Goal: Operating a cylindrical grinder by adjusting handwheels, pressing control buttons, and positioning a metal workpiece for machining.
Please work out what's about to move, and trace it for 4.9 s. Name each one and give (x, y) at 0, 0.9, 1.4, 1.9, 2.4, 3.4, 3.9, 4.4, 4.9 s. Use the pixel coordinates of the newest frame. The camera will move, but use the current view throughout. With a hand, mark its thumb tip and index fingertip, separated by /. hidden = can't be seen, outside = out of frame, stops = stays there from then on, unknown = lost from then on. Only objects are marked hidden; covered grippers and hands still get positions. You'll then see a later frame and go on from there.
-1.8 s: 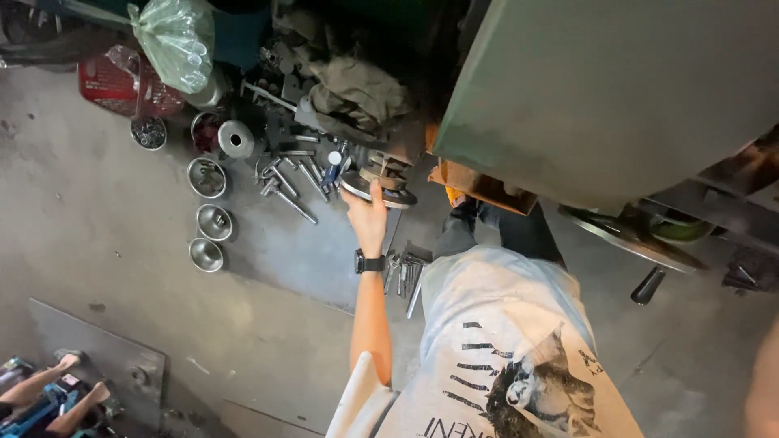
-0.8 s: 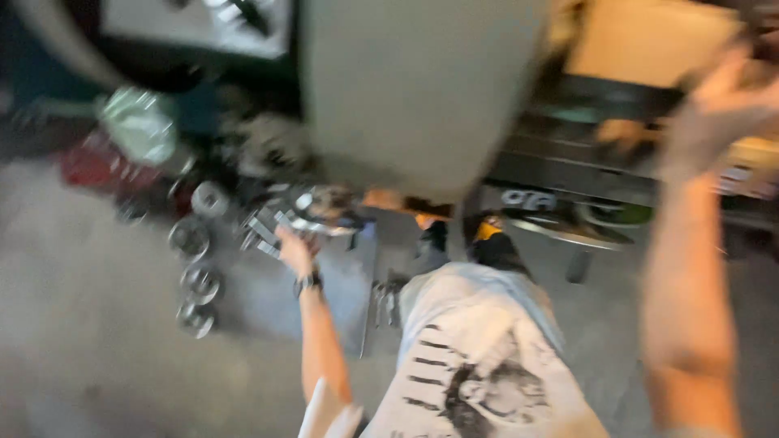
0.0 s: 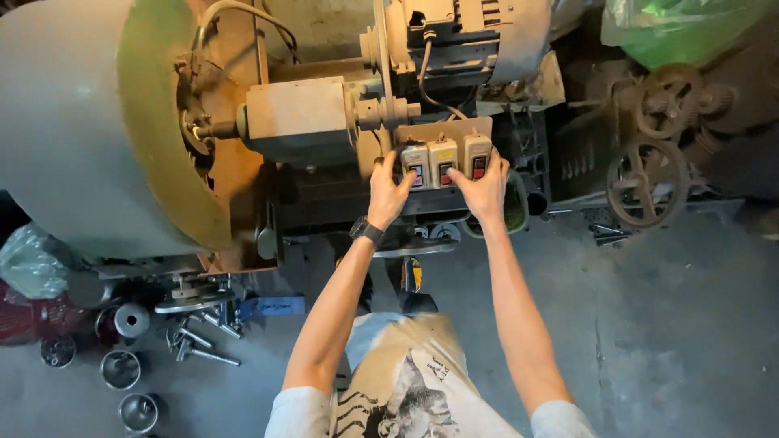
left hand: (414, 174)/(398, 149) (242, 328)/(244, 322) (168, 305)/(190, 310) (184, 296)/(171, 307) stops
right hand: (450, 171)/(493, 146) (481, 162)/(487, 145) (425, 250)/(441, 239) (403, 258)/(434, 234) (408, 258)/(428, 241) stops

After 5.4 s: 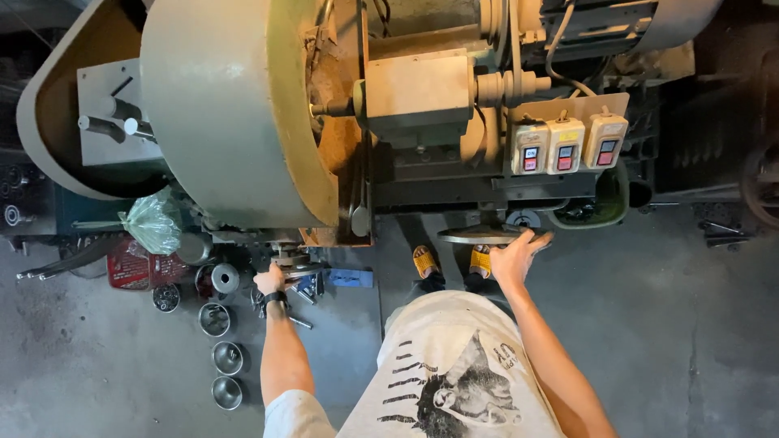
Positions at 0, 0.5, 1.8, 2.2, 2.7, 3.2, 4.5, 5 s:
left hand: (275, 263)/(263, 277) (286, 260)/(279, 272) (302, 272)/(260, 271) stops
right hand: (497, 251)/(524, 235) (501, 251)/(525, 235) (450, 258)/(452, 263) (467, 261)/(467, 265) (538, 255)/(537, 260) (434, 260)/(439, 264) (444, 261)/(448, 265) (537, 253)/(540, 260)

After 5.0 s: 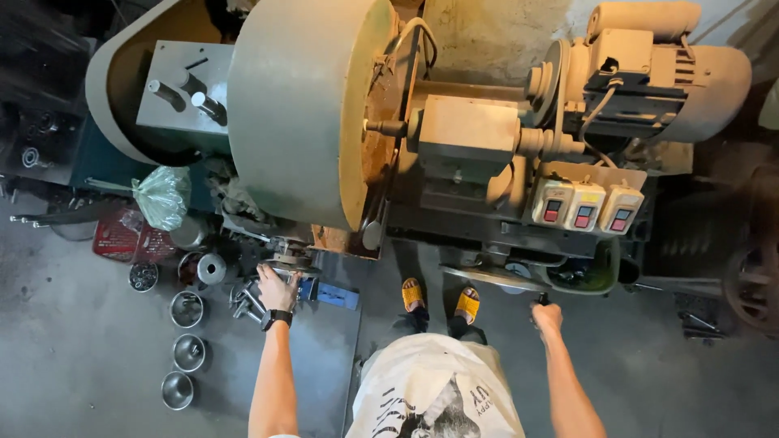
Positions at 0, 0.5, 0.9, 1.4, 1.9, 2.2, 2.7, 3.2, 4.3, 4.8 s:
right hand: (532, 305)/(533, 313) (437, 289)/(441, 295) (503, 307)/(503, 312) (520, 303)/(519, 309) (443, 285)/(443, 295) (524, 306)/(526, 311) (513, 303)/(510, 308) (438, 288)/(438, 292) (431, 290)/(436, 296) (530, 301)/(534, 311)

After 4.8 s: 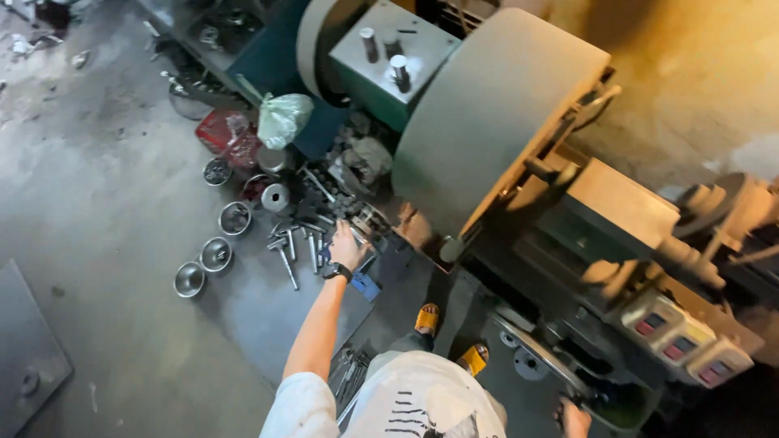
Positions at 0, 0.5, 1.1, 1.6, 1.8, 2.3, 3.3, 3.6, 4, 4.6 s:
right hand: (559, 393)/(558, 405) (518, 359)/(520, 367) (534, 370)/(532, 382) (548, 385)/(548, 395) (504, 351)/(508, 354) (515, 367)/(515, 371) (471, 325)/(469, 331) (533, 375)/(528, 380) (566, 404)/(557, 404) (469, 327)/(464, 334)

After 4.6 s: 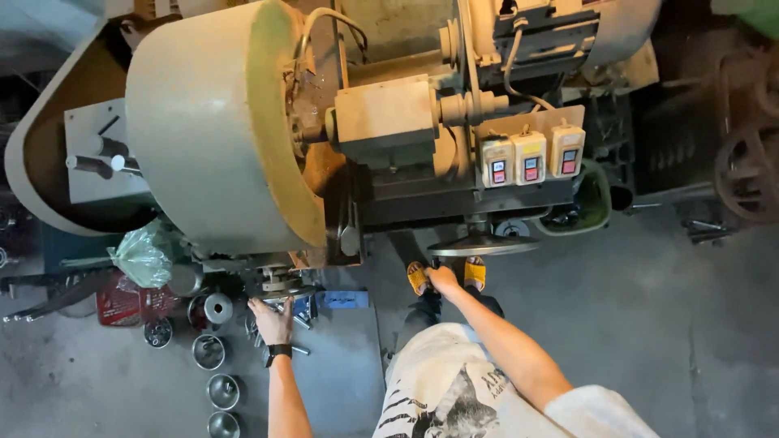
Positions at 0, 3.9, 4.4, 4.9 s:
small metal handwheel: (287, 292) (282, 294) (273, 301) (273, 301)
left hand: (291, 298)/(252, 297) (281, 302)/(250, 300) (295, 314)/(262, 321) (396, 300)/(392, 291)

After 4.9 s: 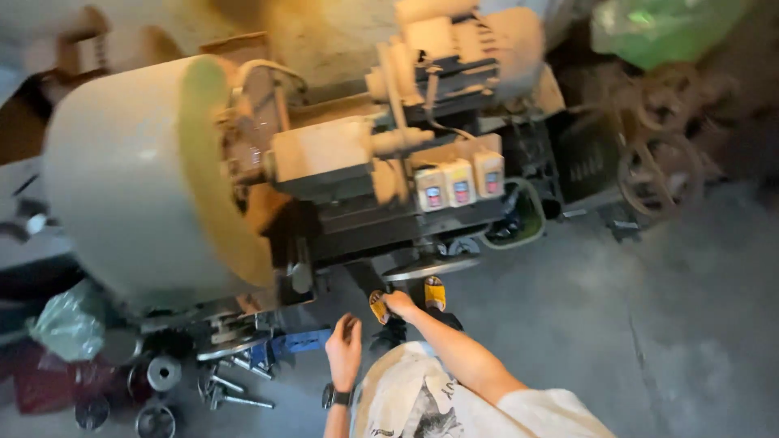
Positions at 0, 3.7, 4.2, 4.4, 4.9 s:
large handwheel with crank handle: (432, 268) (441, 241) (430, 257) stops
curved gray-green guard hood: (146, 183) hidden (167, 18) stops
shiny cylindrical metal workpiece: (43, 223) (43, 223) (43, 223) (68, 206) (243, 246)
right hand: (381, 296)/(382, 311) (372, 360)/(381, 350) (384, 291)/(391, 290) unknown

